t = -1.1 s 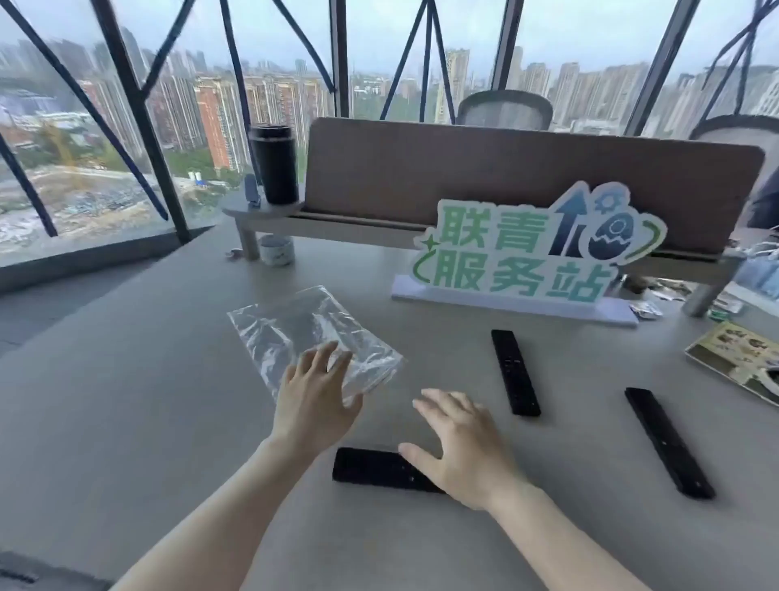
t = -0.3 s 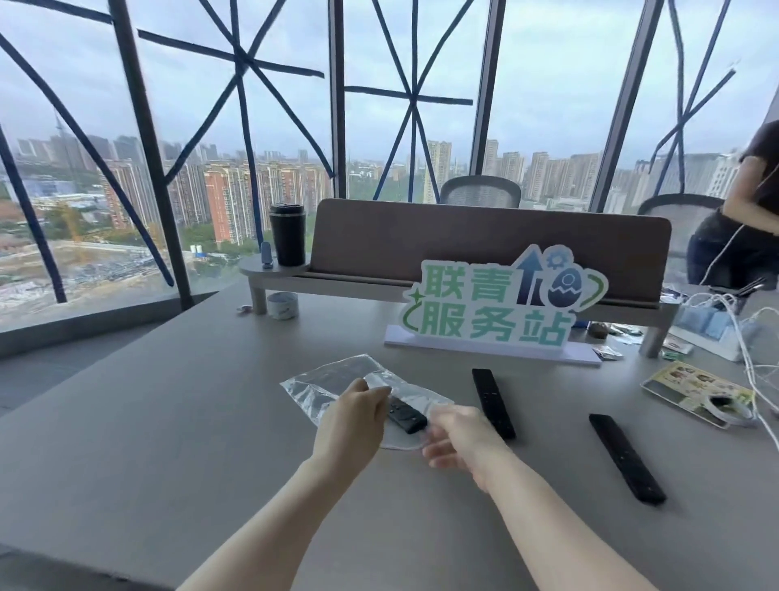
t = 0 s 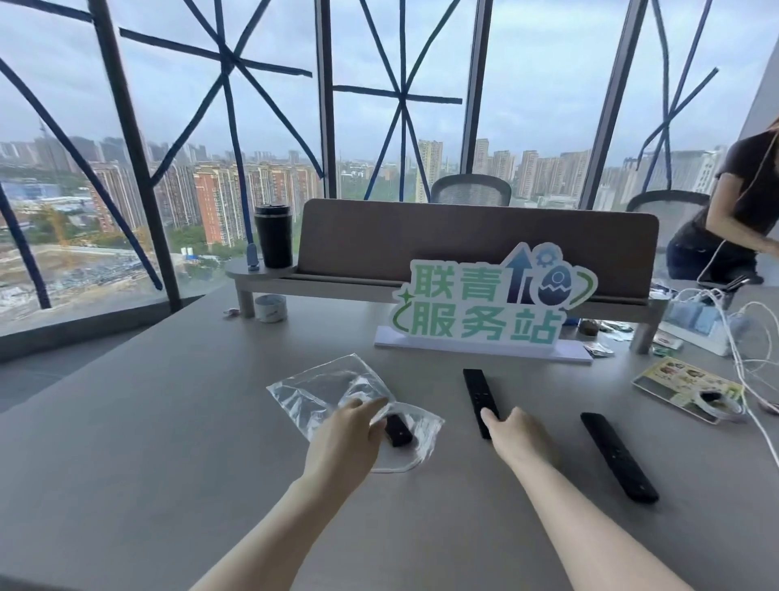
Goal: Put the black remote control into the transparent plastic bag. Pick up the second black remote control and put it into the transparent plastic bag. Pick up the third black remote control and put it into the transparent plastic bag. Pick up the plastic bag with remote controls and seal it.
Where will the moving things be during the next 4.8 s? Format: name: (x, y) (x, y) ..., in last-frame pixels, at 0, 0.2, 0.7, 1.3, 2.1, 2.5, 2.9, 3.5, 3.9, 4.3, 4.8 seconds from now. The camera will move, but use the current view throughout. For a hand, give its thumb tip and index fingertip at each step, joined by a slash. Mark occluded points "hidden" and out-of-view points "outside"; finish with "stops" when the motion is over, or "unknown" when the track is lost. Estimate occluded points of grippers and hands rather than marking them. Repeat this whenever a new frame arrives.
transparent plastic zip bag: (353, 411) (354, 411) (355, 409) (367, 422) (368, 426) (360, 433) (402, 379) (497, 427) (512, 424) stops
black remote control: (483, 403) (478, 400) (452, 457) (402, 434) (402, 434) hidden hidden hidden hidden hidden hidden
black remote control: (618, 456) (618, 456) (618, 456) (623, 462) (385, 467) (365, 475) hidden hidden hidden hidden hidden
left hand: (379, 415)/(390, 395) (377, 414)/(388, 404) (398, 401)/(405, 405) (425, 434)/(415, 447) (396, 413)/(402, 411) (349, 479)/(374, 440) (354, 305)/(355, 302) (410, 328)/(409, 327) (475, 318)/(485, 323) (474, 309)/(472, 316) (472, 309)/(471, 310)
right hand: (491, 412)/(507, 430) (480, 420)/(494, 430) (475, 460)/(489, 482) (629, 472)/(659, 490) (453, 465)/(445, 481) (452, 435)/(436, 429) (494, 320)/(473, 312) (578, 310)/(558, 311) (499, 319)/(500, 312) (485, 307)/(492, 315) (478, 309)/(489, 323)

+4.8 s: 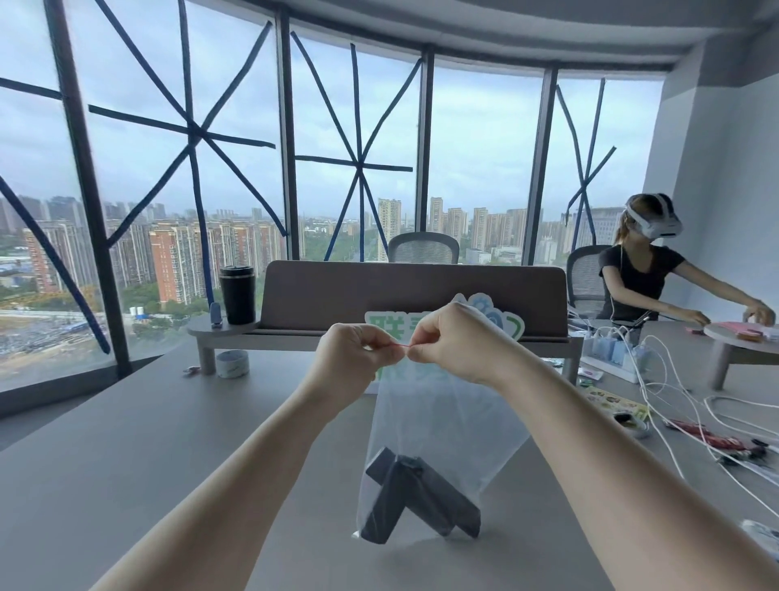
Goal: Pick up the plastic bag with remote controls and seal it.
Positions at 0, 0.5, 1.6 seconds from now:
transparent plastic zip bag: (436, 439) (408, 431) (288, 378)
left hand: (402, 350)/(401, 351) (361, 329)/(364, 335) (233, 311)/(236, 306)
right hand: (407, 350)/(414, 360) (437, 336)/(443, 351) (328, 299)/(344, 313)

